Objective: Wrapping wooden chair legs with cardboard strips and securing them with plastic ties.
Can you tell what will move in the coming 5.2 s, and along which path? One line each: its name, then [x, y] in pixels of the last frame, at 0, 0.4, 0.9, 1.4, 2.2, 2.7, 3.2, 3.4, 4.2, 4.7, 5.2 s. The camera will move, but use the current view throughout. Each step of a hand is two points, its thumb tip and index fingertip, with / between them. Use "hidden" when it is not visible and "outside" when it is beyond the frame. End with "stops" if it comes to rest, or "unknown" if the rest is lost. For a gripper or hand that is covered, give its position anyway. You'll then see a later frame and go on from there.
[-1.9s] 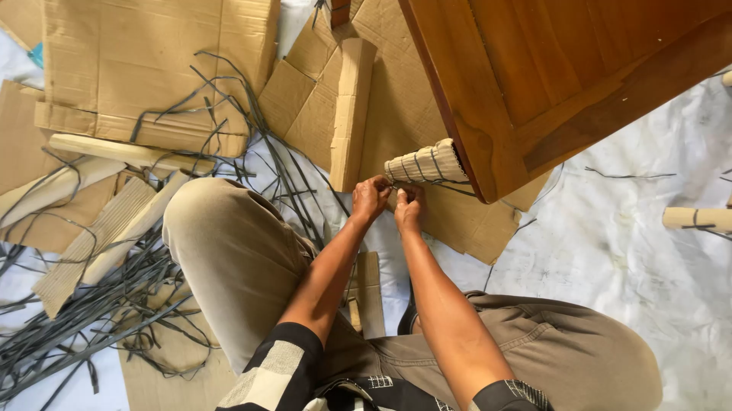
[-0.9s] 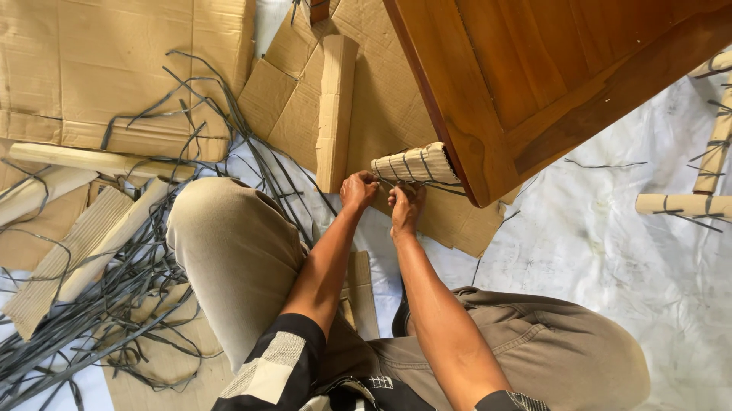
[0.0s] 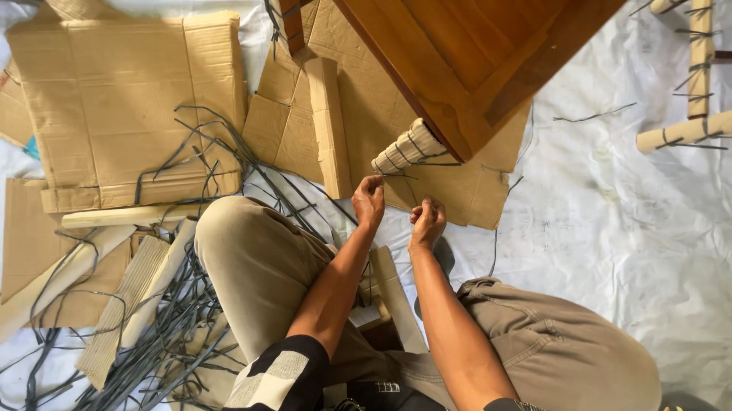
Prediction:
varnished wooden chair: [475, 29] [475, 29] [475, 29] [475, 29] outside outside outside outside outside outside outside
folded brown cardboard strip: [328, 128] [328, 128] [328, 128] [328, 128] [328, 128] [328, 128] [328, 128] [328, 128] [328, 124] [324, 126] [342, 155]
left hand: [380, 188]/[383, 177] [372, 187]/[375, 178] [396, 187]/[399, 177] [449, 95]/[410, 64] [462, 79]/[386, 48] [434, 68]/[384, 45] [405, 44]/[366, 34] [412, 45]/[367, 35] [341, 145]/[330, 131] [333, 184]/[314, 167] [333, 215]/[323, 206]
right hand: [426, 199]/[427, 199] [428, 191]/[429, 185] [440, 187]/[448, 167] [619, 103]/[620, 82] [579, 48]/[559, 73] [576, 44]/[550, 71] [569, 42]/[546, 67] [574, 44]/[547, 67] [440, 68]/[453, 45] [437, 62]/[447, 43] [439, 59]/[450, 41]

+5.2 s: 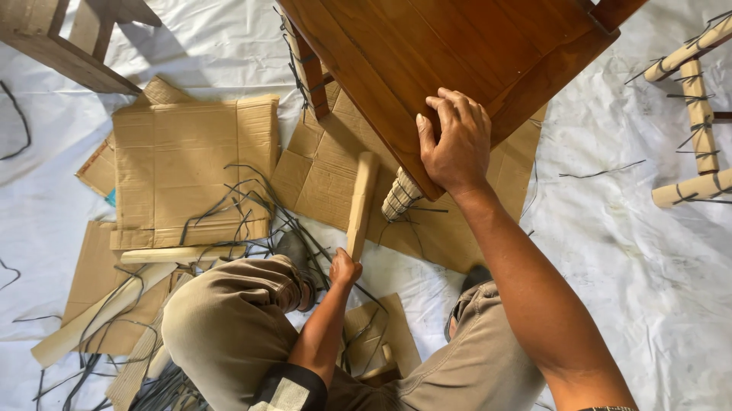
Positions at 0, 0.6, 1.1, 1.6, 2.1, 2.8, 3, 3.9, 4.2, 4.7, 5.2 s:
varnished wooden chair: [440, 48] [446, 54] [449, 58] [447, 59] [446, 55] [440, 49] [440, 45] [435, 44] [447, 43] [437, 35] [468, 33]
folded brown cardboard strip: [361, 208] [382, 274] [338, 272] [321, 279] [315, 270] [323, 267] stops
large flat cardboard sheet: [403, 171] [403, 171] [403, 171] [403, 171] [403, 171] [403, 171] [403, 171] [403, 171] [406, 178] [403, 175] [418, 176]
left hand: [354, 264]/[345, 255] [386, 345]/[386, 343] [387, 307]/[380, 309] [383, 291]/[384, 300] [376, 286]/[369, 287] [398, 206]/[385, 193] [437, 177]/[384, 149] [459, 195]/[383, 158] [434, 174]/[366, 135] [413, 155]/[350, 115] [403, 148]/[351, 98]
right hand: [418, 117]/[426, 103] [427, 124]/[431, 111] [426, 124]/[429, 114] [426, 125]/[429, 116] [427, 125]/[430, 116] [422, 124]/[425, 114] [425, 121]/[428, 113] [539, 93]/[547, 102] [534, 84]/[535, 97] [514, 71]/[517, 86] [524, 94]/[525, 110]

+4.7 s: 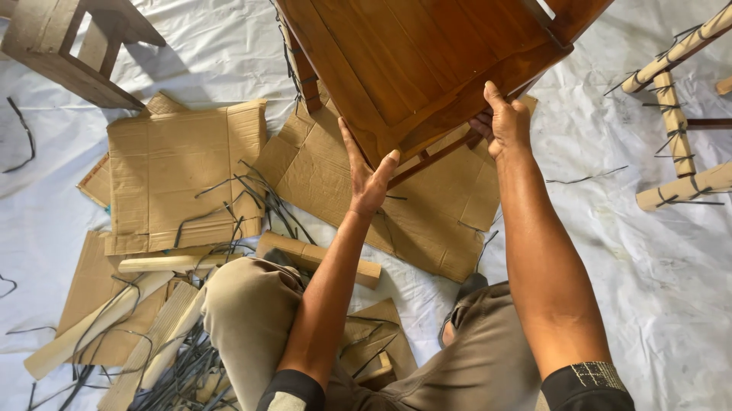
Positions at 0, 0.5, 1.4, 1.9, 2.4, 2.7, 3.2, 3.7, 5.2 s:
varnished wooden chair: [417, 48] [444, 47] [477, 55] [477, 57] [478, 53] [475, 57] [469, 61] [463, 68] [478, 80]
folded brown cardboard strip: [319, 259] [319, 259] [319, 259] [319, 259] [319, 259] [319, 259] [319, 259] [319, 259] [262, 229]
large flat cardboard sheet: [391, 177] [405, 177] [412, 178] [416, 177] [415, 177] [413, 179] [403, 176] [398, 174] [421, 195]
left hand: [398, 155]/[339, 120] [387, 147]/[340, 104] [373, 144]/[346, 131] [368, 144]/[345, 126] [369, 143]/[359, 129] [363, 140]/[358, 127] [344, 129]/[338, 115] [326, 119]/[322, 104] [326, 242]/[310, 239]
right hand: [489, 81]/[494, 95] [499, 101]/[503, 117] [555, 106]/[597, 106] [589, 94]/[584, 95] [583, 87]/[595, 88] [577, 94]/[589, 97] [561, 107]/[573, 116] [549, 127]/[554, 138] [410, 250]/[421, 249]

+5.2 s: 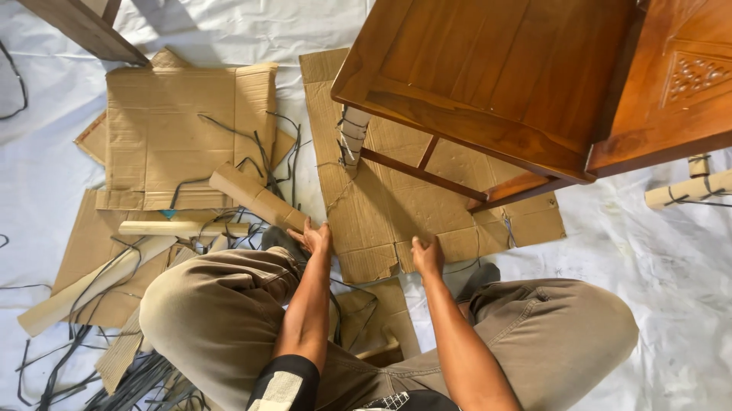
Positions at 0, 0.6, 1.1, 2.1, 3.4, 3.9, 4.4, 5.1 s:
folded brown cardboard strip: [263, 202] [266, 209] [286, 181] [420, 220] [545, 200] [543, 197] [531, 197] [521, 197]
left hand: [327, 221]/[311, 216] [315, 232]/[310, 225] [333, 243]/[333, 227] [402, 273]/[407, 265] [533, 215]/[528, 182] [528, 201]/[518, 172] [456, 164]/[419, 137] [457, 160]/[414, 122]
right hand: [413, 237]/[423, 237] [384, 251]/[387, 245] [380, 251]/[383, 245] [405, 220]/[430, 216] [531, 206]/[543, 186] [520, 195]/[538, 178] [520, 189]/[536, 175] [521, 188]/[536, 179]

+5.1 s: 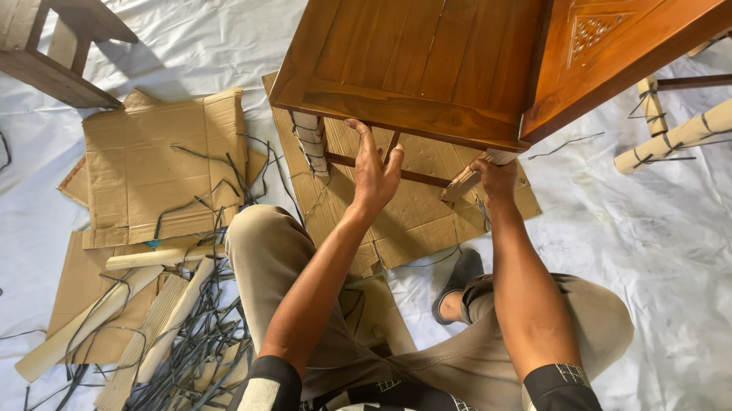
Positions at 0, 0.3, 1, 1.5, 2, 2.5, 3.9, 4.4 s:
varnished wooden chair: [435, 59] [438, 53] [419, 51] [414, 56] [416, 61] [420, 49] stops
folded brown cardboard strip: [470, 176] [454, 177] [419, 184] [416, 186] [410, 189] [412, 196] [409, 183] [409, 183]
large flat cardboard sheet: [398, 183] [394, 174] [377, 170] [376, 172] [362, 163] stops
left hand: [398, 150]/[352, 120] [379, 132]/[326, 101] [342, 116]/[285, 90] [339, 112]/[284, 86] [338, 113]/[286, 81] [389, 194]/[386, 170] [386, 238]/[383, 221] [396, 253]/[395, 243]
right hand: [473, 169]/[485, 157] [454, 168]/[468, 158] [409, 174]/[438, 159] [401, 173]/[434, 159] [397, 179]/[426, 164] [395, 185]/[431, 169] [400, 229]/[435, 208] [399, 247]/[411, 237]

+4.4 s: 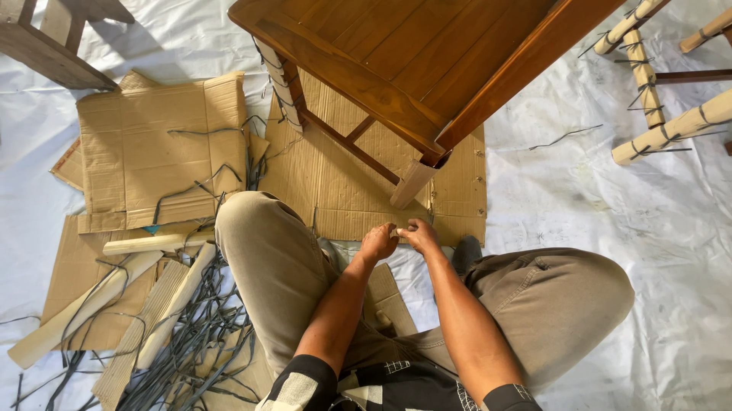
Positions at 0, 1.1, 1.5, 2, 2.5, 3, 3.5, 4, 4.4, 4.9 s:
black plastic tie: hidden hidden hidden hidden hidden hidden hidden [231, 248] [234, 247] [272, 223]
left hand: [395, 239]/[394, 228] [343, 247]/[336, 236] [321, 254]/[313, 241] [324, 254]/[315, 245] [318, 250]/[315, 247] [287, 245]/[276, 243] [247, 237]/[235, 234] [238, 239]/[226, 238] [244, 242]/[233, 238] [261, 217]/[254, 213]
right hand: [398, 232]/[410, 222] [336, 241]/[331, 234] [313, 245]/[309, 240] [312, 245]/[307, 242] [310, 246]/[309, 242] [327, 245]/[326, 232] [326, 248]/[325, 234] [332, 246]/[331, 235] [330, 247]/[329, 236] [309, 228]/[308, 223]

